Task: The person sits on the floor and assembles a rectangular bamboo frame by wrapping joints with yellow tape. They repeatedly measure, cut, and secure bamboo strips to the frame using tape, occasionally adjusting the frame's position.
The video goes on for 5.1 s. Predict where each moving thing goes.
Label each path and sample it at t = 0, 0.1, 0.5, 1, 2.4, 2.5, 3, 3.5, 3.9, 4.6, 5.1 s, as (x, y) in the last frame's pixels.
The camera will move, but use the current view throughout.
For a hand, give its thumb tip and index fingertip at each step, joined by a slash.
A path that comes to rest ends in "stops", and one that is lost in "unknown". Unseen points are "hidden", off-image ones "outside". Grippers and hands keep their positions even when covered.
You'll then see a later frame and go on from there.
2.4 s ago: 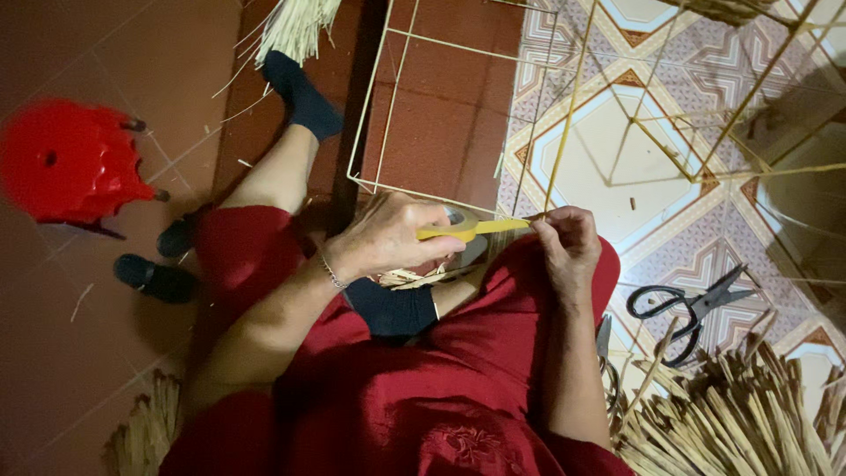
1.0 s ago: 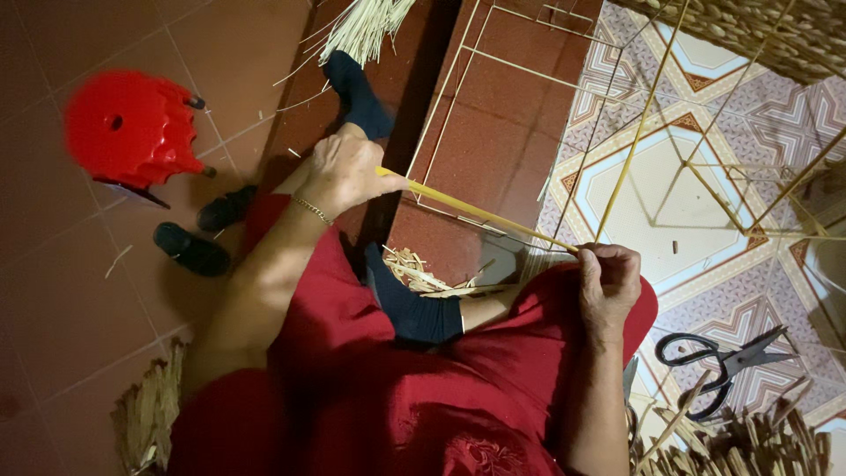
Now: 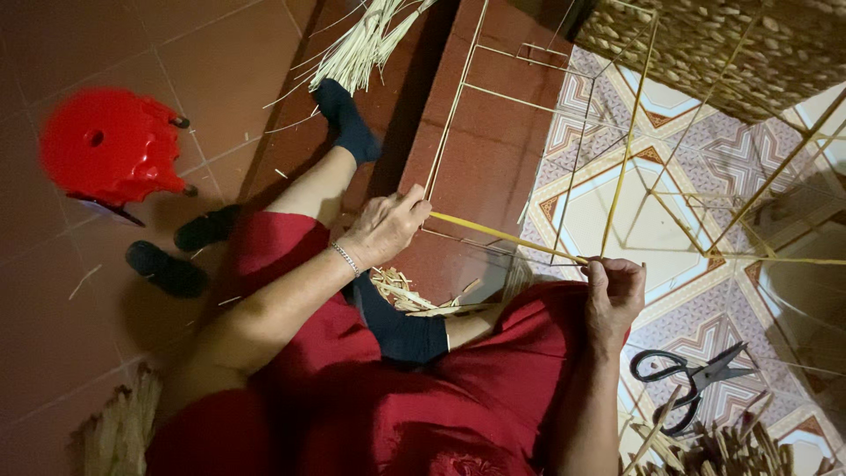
rectangular box-shaped frame: (545, 132) (545, 132) (544, 132) (550, 134) (543, 134) (541, 132) (532, 140) (532, 145) (531, 145) (542, 155) (545, 156)
left hand: (416, 214)/(416, 213) (418, 215)/(418, 214) (421, 218)/(421, 220) (431, 216)/(431, 215) (441, 244)/(440, 244) (436, 245)/(436, 245) (430, 251)/(425, 249) (440, 263)/(433, 259) (441, 265)/(439, 259) (443, 266)/(448, 260) (446, 270)/(457, 257)
right hand: (596, 264)/(609, 265) (598, 263)/(611, 264) (675, 308)/(686, 300) (694, 346)/(704, 339) (640, 341)/(647, 331) (587, 307)/(588, 299) (550, 263)/(543, 270) (615, 269)/(602, 269) (583, 269)/(570, 264) (535, 272)/(528, 277) (510, 267)/(503, 273)

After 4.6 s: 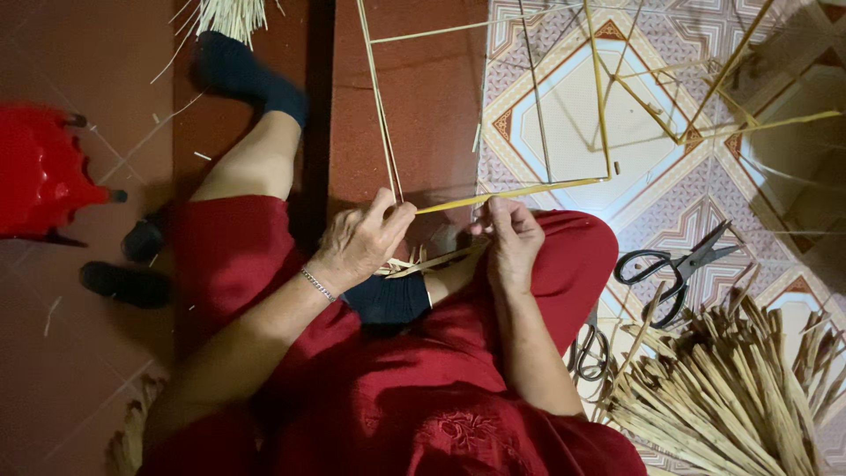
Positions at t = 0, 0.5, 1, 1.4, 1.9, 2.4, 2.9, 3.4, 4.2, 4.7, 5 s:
yellow tape roll: hidden hidden hidden hidden hidden (410, 231) (405, 236) (405, 232) (405, 226) (388, 246) (400, 227)
rectangular box-shaped frame: (482, 63) (486, 65) (484, 63) (464, 53) (462, 34) (441, 31) (439, 20) (442, 14) (451, 2) (457, 0) (458, 2)
left hand: (401, 219)/(405, 211) (405, 223)/(413, 206) (401, 219)/(407, 210) (392, 219)/(402, 204) (409, 214)/(410, 204) (423, 208)/(421, 204) (418, 208)/(417, 202) (414, 211)/(409, 204) (415, 237)/(406, 202) (390, 239)/(395, 248) (383, 242)/(386, 238)
right hand: (503, 199)/(496, 206) (474, 202)/(469, 209) (456, 207)/(454, 204) (450, 204)/(437, 202) (477, 188)/(464, 184) (472, 177)/(463, 180) (429, 193)/(428, 191) (426, 194)/(428, 184) (454, 191)/(439, 198) (473, 190)/(456, 199) (455, 190)/(453, 197)

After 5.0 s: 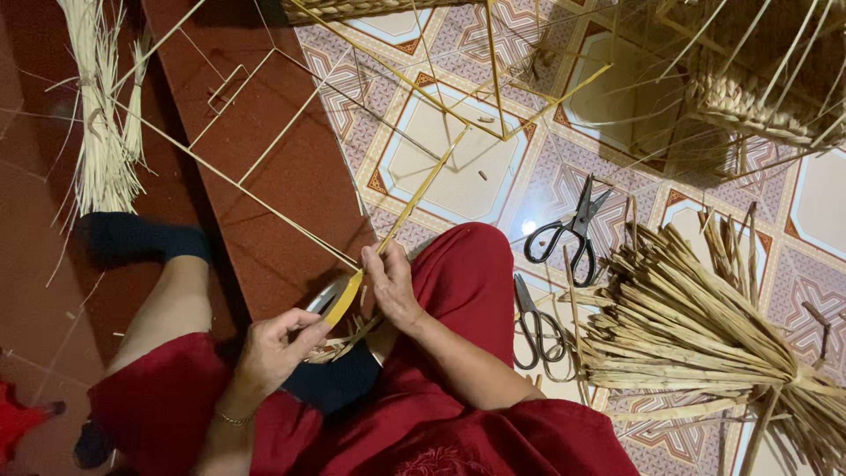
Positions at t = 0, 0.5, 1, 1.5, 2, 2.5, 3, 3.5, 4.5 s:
yellow tape roll: (333, 308) (355, 297) (381, 270) (395, 233) (388, 214) (278, 236) (182, 267) (154, 290) (152, 250)
rectangular box-shaped frame: (293, 108) (283, 135) (265, 156) (279, 144) (308, 139) (320, 134) (330, 129) (335, 128) (325, 130)
left hand: (322, 328)/(325, 324) (354, 323)/(349, 311) (394, 296)/(388, 282) (407, 248)/(400, 234) (395, 215)/(375, 222) (271, 221)/(271, 235) (203, 243)/(187, 255) (182, 261)/(159, 273) (193, 243)/(182, 233)
right hand: (368, 252)/(371, 259) (387, 240)/(386, 246) (416, 205)/(407, 216) (437, 206)/(434, 180) (463, 189)/(465, 173) (472, 182)/(473, 166) (483, 172)/(484, 160) (483, 170)/(486, 157) (482, 166)/(486, 153)

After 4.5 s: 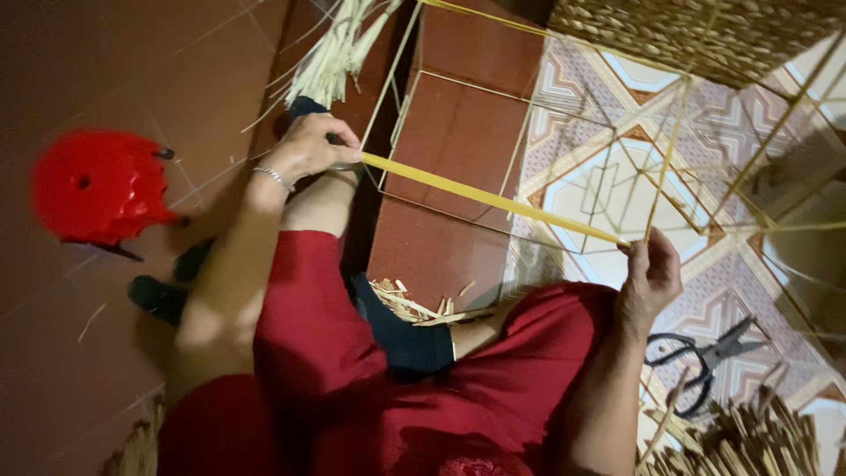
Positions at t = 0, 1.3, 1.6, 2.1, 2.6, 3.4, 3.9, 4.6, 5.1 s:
yellow tape roll: (330, 148) hidden hidden hidden hidden hidden hidden hidden (368, 247)
rectangular box-shaped frame: (522, 130) (512, 150) (509, 147) (510, 146) (514, 143) (521, 131) (528, 124) (519, 129) (511, 139)
left hand: (361, 160)/(356, 147) (397, 245)/(401, 235) (397, 242)/(398, 237) (397, 240)/(400, 238) (401, 237)/(398, 237) (411, 242)/(407, 244) (416, 242)/(409, 244) (410, 245)/(406, 243) (398, 243)/(385, 244)
right hand: (641, 241)/(652, 231) (643, 213)/(633, 216) (614, 209)/(609, 212) (580, 207)/(572, 217) (543, 211)/(558, 207) (527, 214)/(517, 224) (513, 222)/(502, 225) (432, 242)/(421, 239) (559, 219)/(554, 213)

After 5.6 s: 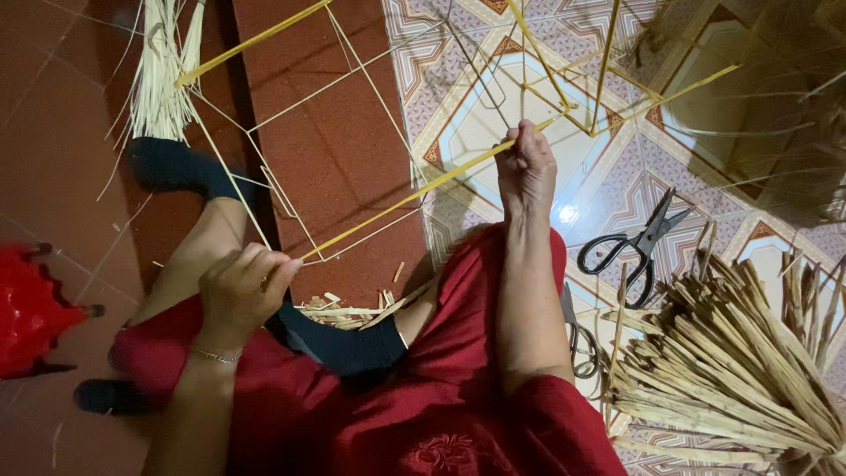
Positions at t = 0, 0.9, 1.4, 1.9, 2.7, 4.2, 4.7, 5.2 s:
yellow tape roll: (264, 284) (269, 281) hidden hidden hidden (385, 256) (410, 243) (307, 251)
rectangular box-shaped frame: (370, 99) (379, 103) (374, 93) (360, 78) (349, 74) (360, 110) (393, 100) (410, 93)
left hand: (298, 259)/(284, 266) (304, 259)/(288, 267) (319, 255)/(303, 265) (367, 254)/(350, 266) (399, 247)/(387, 246) (421, 291)/(398, 284) (421, 262)/(411, 255) (305, 242)/(307, 247)
right hand: (529, 127)/(522, 125) (567, 112)/(541, 117) (506, 118)/(490, 127) (448, 142)/(442, 132) (407, 215)/(396, 226) (459, 204)/(453, 215) (496, 209)/(497, 198) (520, 200)/(520, 193)

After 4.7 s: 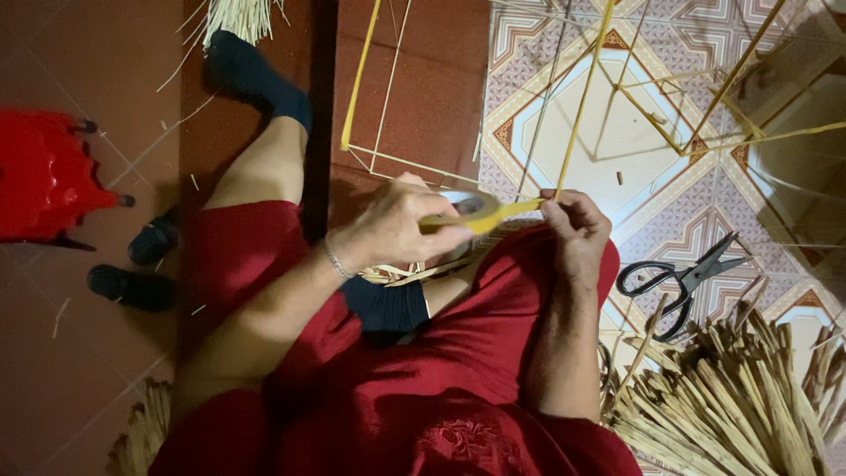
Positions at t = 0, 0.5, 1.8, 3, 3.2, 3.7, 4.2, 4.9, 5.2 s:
yellow tape roll: (459, 214) (357, 194) hidden (336, 196) stops
rectangular box-shaped frame: (476, 66) (494, 64) (495, 54) (449, 53) stops
left hand: (466, 236)/(456, 227) (358, 184)/(357, 190) (397, 185)/(386, 183) (413, 213)/(407, 212) (415, 213)/(405, 211) (419, 214)/(404, 211) stops
right hand: (546, 205)/(550, 195) (573, 204)/(575, 196) (595, 184)/(612, 186) (536, 159)/(535, 150) (536, 159)/(532, 161) (586, 139)/(576, 139) (534, 167)/(531, 176) (491, 183)/(481, 168) (487, 183)/(477, 176)

